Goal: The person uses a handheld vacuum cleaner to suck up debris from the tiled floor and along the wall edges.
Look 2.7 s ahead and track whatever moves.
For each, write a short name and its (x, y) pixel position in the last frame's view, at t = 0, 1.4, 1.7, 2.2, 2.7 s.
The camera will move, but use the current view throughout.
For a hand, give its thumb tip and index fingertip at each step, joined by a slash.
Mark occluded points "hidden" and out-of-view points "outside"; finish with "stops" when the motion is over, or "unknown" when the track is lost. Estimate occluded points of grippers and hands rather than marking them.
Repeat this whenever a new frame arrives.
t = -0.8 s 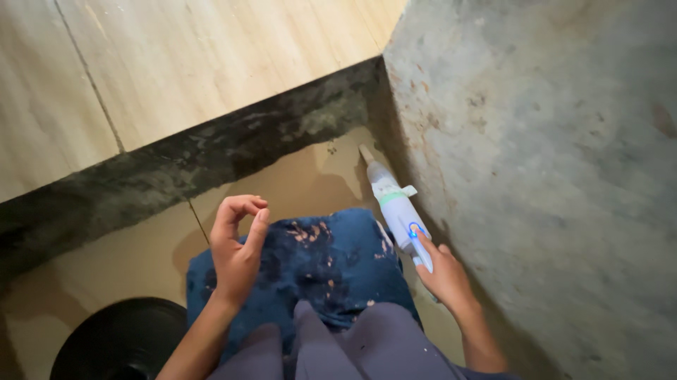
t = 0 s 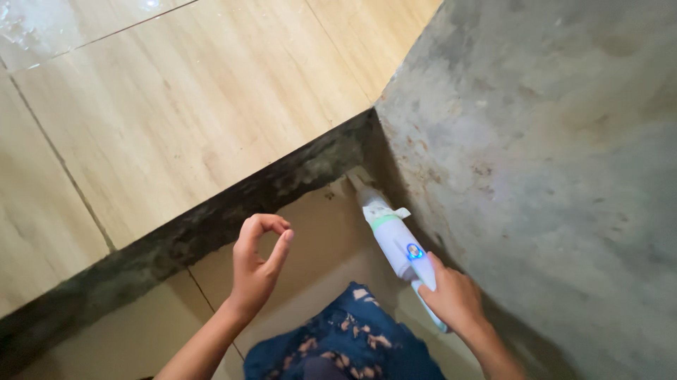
white handheld vacuum cleaner: (395, 239) (309, 212) (325, 187) (357, 165) (370, 162)
left hand: (289, 233)/(281, 233) outside outside outside (39, 149)/(36, 162)
right hand: (422, 287)/(431, 253) (302, 254)/(342, 220) (316, 224)/(355, 198) (353, 203)/(381, 186) (368, 199)/(393, 189)

